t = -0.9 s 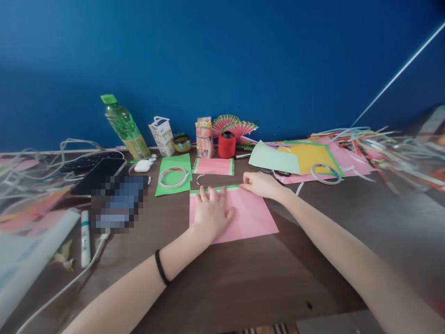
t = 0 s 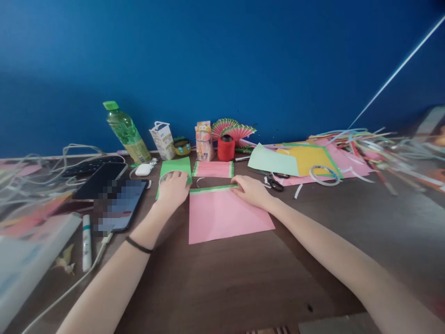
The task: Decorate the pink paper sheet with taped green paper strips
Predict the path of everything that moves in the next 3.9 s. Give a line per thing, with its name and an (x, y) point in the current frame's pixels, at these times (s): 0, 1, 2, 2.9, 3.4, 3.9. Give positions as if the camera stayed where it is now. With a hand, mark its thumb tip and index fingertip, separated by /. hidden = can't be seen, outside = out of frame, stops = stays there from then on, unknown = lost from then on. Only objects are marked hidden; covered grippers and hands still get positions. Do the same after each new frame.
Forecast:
bright green paper sheet: (175, 168) (177, 170) (168, 150) (182, 154) hidden hidden
black-handled scissors: (273, 181) (273, 181) (273, 181) (273, 181) (269, 179) (277, 155)
pink paper sheet with green strip edge: (228, 213) (228, 213) (225, 206) stops
left hand: (187, 183)/(187, 179) (185, 185)/(184, 175) (154, 156)/(151, 153) (162, 159)/(166, 153) unknown
right hand: (233, 189)/(232, 184) (234, 190)/(232, 185) (224, 185)/(218, 184) (261, 157)/(254, 156) (278, 184)/(270, 180) (284, 165)/(280, 161)

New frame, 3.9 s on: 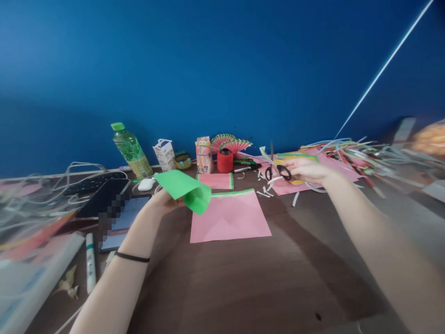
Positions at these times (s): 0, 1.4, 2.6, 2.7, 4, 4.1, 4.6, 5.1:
bright green paper sheet: hidden (206, 194) (167, 153) (167, 152) (185, 157) stops
black-handled scissors: (275, 168) (265, 182) (221, 192) (224, 195) stops
right hand: (281, 175)/(278, 171) (267, 187)/(265, 183) (221, 202)/(217, 192) (219, 206)/(218, 194) (219, 205)/(220, 197) stops

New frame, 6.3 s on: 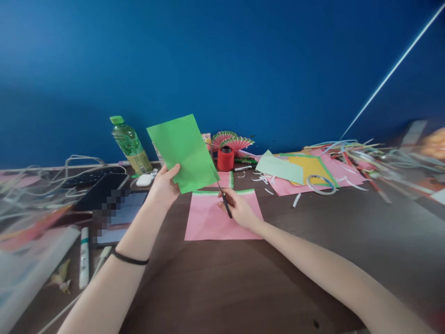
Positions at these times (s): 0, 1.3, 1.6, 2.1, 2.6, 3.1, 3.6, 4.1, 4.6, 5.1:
bright green paper sheet: (183, 153) (185, 156) (192, 159) (184, 155) (189, 159) (197, 164) stops
left hand: (180, 166)/(179, 158) (184, 169)/(182, 160) (185, 169)/(184, 159) (183, 168)/(182, 158) (187, 171)/(187, 160) (194, 175)/(195, 167) stops

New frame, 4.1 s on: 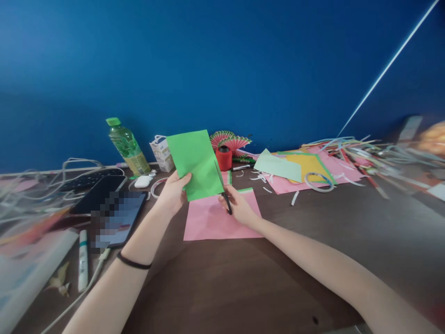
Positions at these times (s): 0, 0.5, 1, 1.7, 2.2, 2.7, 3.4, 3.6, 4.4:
bright green paper sheet: (195, 164) (194, 164) (195, 164) (205, 171) (209, 175) (210, 175) (211, 177) (213, 182) (214, 184)
black-handled scissors: (225, 193) (225, 194) (224, 194) (227, 189) (230, 187) (231, 187) (232, 188) (233, 191) (235, 190)
left hand: (193, 175)/(193, 165) (192, 175)/(193, 166) (193, 176)/(193, 166) (200, 180)/(203, 171) (205, 183)/(206, 174) (205, 183)/(207, 175) (206, 185)/(208, 176) (209, 188)/(212, 180) (213, 191)/(214, 186)
right hand: (217, 199)/(220, 196) (218, 199)/(221, 198) (217, 198)/(220, 197) (223, 201)/(223, 194) (222, 195)/(224, 193) (223, 197)/(225, 194) (225, 196)/(226, 194) (225, 194)/(228, 193) (228, 195)/(227, 191)

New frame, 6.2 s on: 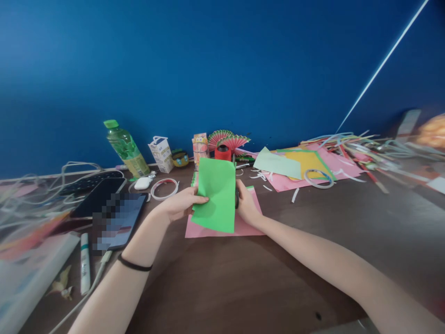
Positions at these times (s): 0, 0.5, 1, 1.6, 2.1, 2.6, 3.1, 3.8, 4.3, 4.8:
bright green paper sheet: (216, 195) (182, 168) (181, 177) (190, 171) (203, 169) (225, 177) (203, 174) (197, 167) stops
black-handled scissors: (237, 190) (235, 178) (260, 171) (248, 169) (224, 181) (243, 163) (232, 175) (229, 184) stops
left hand: (215, 201)/(214, 195) (182, 180)/(181, 170) (185, 181)/(178, 173) (190, 183)/(184, 176) (201, 181)/(199, 175) (207, 181)/(220, 193) (195, 174)/(184, 159) (193, 174)/(177, 153) (195, 175)/(180, 156) (196, 176)/(180, 156)
right hand: (231, 191)/(229, 188) (228, 177)/(231, 181) (251, 177)/(255, 174) (242, 177)/(243, 172) (232, 184)/(226, 181) (231, 175)/(235, 169) (226, 187)/(230, 185) (224, 193)/(228, 194) (224, 191)/(228, 192) (223, 197)/(227, 193)

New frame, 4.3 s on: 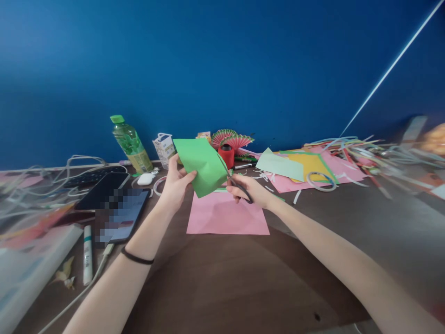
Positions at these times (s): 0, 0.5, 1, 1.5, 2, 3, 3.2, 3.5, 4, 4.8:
left hand: (199, 172)/(184, 152) (199, 173)/(184, 153) (200, 171)/(194, 162) stops
right hand: (226, 189)/(230, 190) (225, 194)/(229, 191) (224, 196)/(229, 193) (222, 197)/(231, 196) (221, 194)/(229, 196) (221, 195)/(231, 197) (222, 192)/(227, 196) (222, 192)/(229, 197) (221, 192)/(228, 196) (219, 195)/(230, 196)

